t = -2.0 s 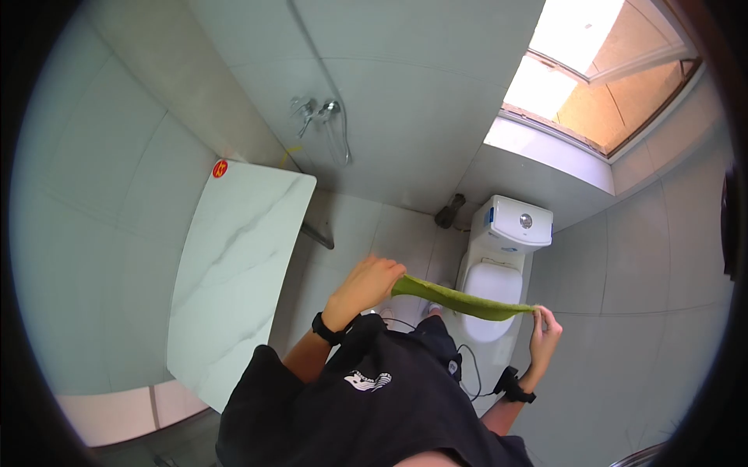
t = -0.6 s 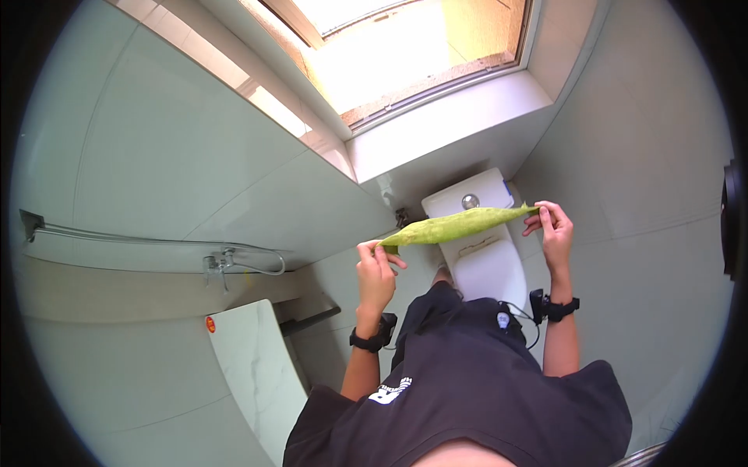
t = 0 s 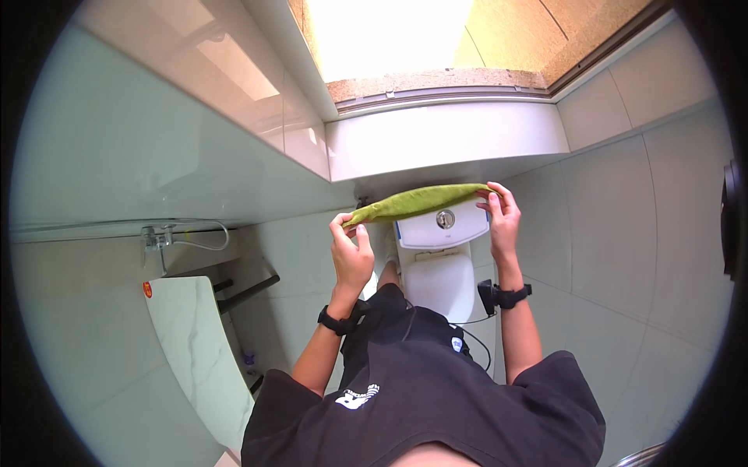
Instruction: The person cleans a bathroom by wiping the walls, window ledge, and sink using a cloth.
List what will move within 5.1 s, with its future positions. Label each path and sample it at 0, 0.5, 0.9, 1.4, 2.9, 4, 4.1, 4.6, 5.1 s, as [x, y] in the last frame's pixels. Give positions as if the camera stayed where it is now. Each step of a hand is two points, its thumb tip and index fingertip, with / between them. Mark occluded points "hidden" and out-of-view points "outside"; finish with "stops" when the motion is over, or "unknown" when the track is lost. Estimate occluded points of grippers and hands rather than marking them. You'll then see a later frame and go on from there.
green cloth: [418, 201] [380, 140] [447, 137] [540, 129] [386, 148] [470, 145] [475, 157] [401, 251] [365, 296]
left hand: [359, 226]/[350, 213] [358, 145]/[335, 127] [440, 152]/[426, 126] [538, 138]/[535, 114] [375, 158]/[353, 133] [492, 176]/[495, 162] [494, 187]/[503, 167] [535, 403]/[533, 397] [484, 415]/[488, 411]
right hand: [492, 193]/[487, 183] [386, 148]/[394, 122] [454, 139]/[476, 115] [549, 136]/[557, 121] [398, 149]/[394, 122] [489, 166]/[498, 148] [494, 177]/[497, 170] [408, 245]/[412, 239] [361, 288]/[364, 279]

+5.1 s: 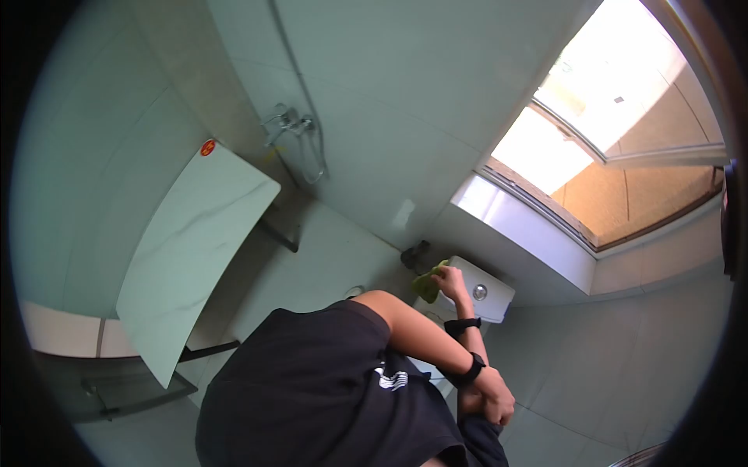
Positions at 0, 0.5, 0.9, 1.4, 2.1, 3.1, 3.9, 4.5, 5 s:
green cloth: [427, 285] [364, 264] [323, 260] [317, 259] [313, 262] [287, 276] [373, 236] [612, 52] hidden
left hand: [481, 426]/[484, 424] [419, 402]/[422, 396] [328, 389]/[330, 392] [326, 364]/[332, 362] [309, 389]/[318, 382] [284, 256]/[306, 239] [232, 131]/[238, 130] outside unknown
right hand: [431, 276]/[436, 272] [370, 265]/[374, 257] [329, 256]/[334, 251] [323, 254]/[327, 250] [316, 261]/[316, 257] [287, 258]/[293, 248] [528, 292]/[543, 253] unknown

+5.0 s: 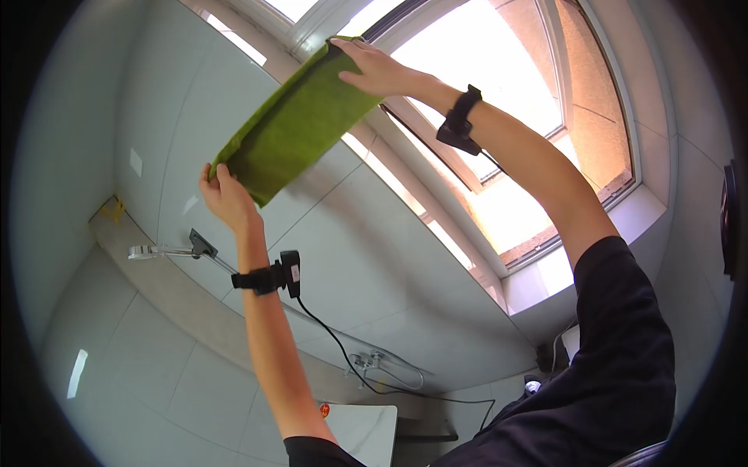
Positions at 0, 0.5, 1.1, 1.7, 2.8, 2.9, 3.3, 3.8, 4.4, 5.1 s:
green cloth: [294, 124] [294, 115] [345, 170] [409, 224] [478, 290] [484, 298] [484, 311] [382, 228] [326, 165] [317, 155]
left hand: [220, 165]/[210, 163] [292, 124]/[257, 132] [349, 180]/[311, 177] [415, 230]/[374, 230] [476, 308]/[462, 298] [482, 314]/[468, 310] [475, 325]/[464, 305] [373, 247]/[340, 231] [292, 174]/[260, 159] [320, 157]/[281, 152]
right hand: [339, 76]/[333, 41] [315, 95]/[317, 83] [361, 147]/[354, 131] [419, 202]/[412, 182] [475, 279]/[478, 258] [480, 289]/[484, 267] [486, 303]/[494, 287] [397, 201]/[400, 177] [324, 131]/[336, 114] [317, 146]/[326, 110]

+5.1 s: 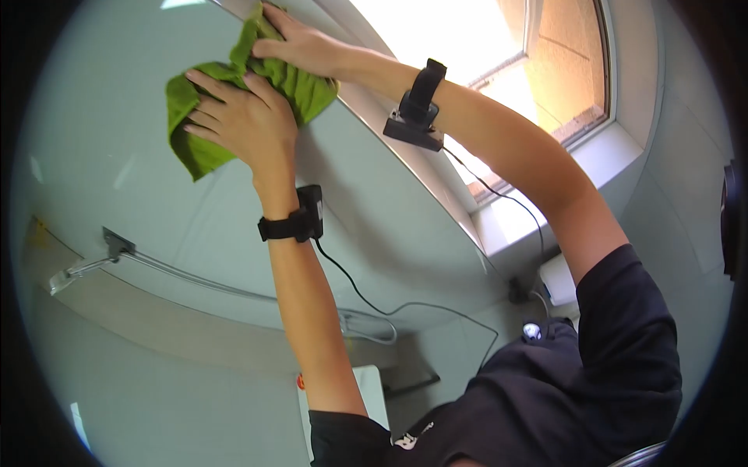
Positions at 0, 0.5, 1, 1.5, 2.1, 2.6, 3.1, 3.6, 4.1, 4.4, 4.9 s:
green cloth: [248, 72] [250, 84] [270, 96] [329, 131] [390, 187] [317, 134] [195, 179] [216, 300] hidden hidden hidden
left hand: [253, 73]/[189, 78] [260, 83]/[199, 75] [278, 95]/[213, 100] [344, 153]/[333, 150] [392, 206]/[390, 191] [321, 177]/[295, 145] [236, 238]/[226, 194] [226, 313]/[218, 299] [248, 459]/[249, 466] unknown
right hand: [247, 55]/[259, 10] [256, 80]/[272, 25] [282, 70]/[282, 46] [318, 100]/[317, 81] [384, 155]/[387, 137] [313, 130]/[314, 102] [158, 185]/[167, 136] [211, 290]/[194, 263] unknown

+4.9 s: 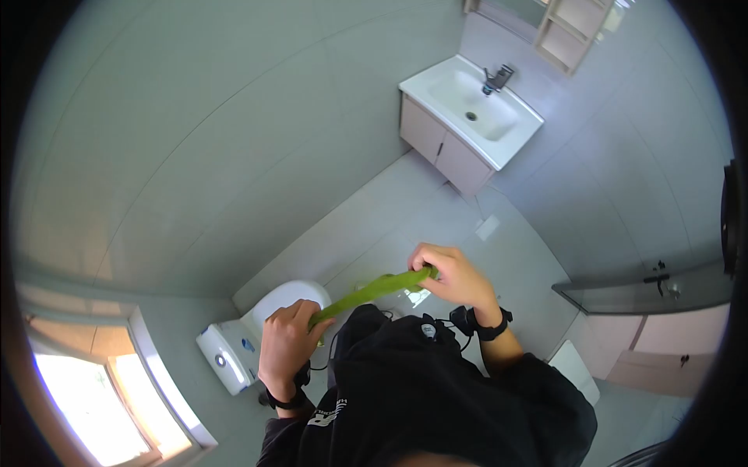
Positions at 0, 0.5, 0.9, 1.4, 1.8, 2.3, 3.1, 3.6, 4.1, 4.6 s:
green cloth: [376, 290] [361, 196] [391, 153] [485, 139] [486, 134] [472, 133] [425, 94] [426, 91] [468, 131] [498, 146]
left hand: [331, 322]/[314, 317] [312, 194]/[311, 187] [353, 127]/[357, 121] [445, 111]/[445, 110] [448, 114]/[446, 113] [444, 109]/[441, 110] [419, 89]/[417, 79] [420, 89]/[418, 80] [454, 134]/[460, 123] [494, 164]/[492, 153]
right hand: [417, 276]/[419, 266] [401, 212]/[410, 201] [436, 182]/[442, 175] [524, 174]/[530, 169] [521, 168]/[525, 165] [506, 149]/[506, 153] [427, 111]/[434, 98] [423, 103]/[425, 91] [467, 140]/[476, 135] [503, 146]/[507, 137]

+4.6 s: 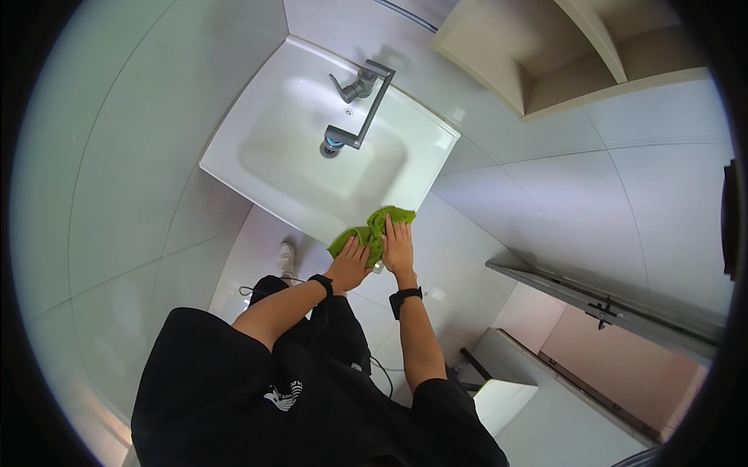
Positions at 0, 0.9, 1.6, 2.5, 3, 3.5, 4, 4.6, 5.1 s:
green cloth: [374, 233] [412, 188] [320, 305] [202, 439] outside outside outside outside outside
left hand: [371, 270]/[367, 246] [413, 223]/[411, 202] [289, 329]/[288, 320] [188, 457]/[188, 459] outside outside outside outside outside
right hand: [383, 236]/[389, 214] [420, 183]/[423, 163] [350, 300]/[346, 286] [203, 407]/[200, 403] [179, 437]/[178, 435] [192, 455]/[190, 455] outside outside outside

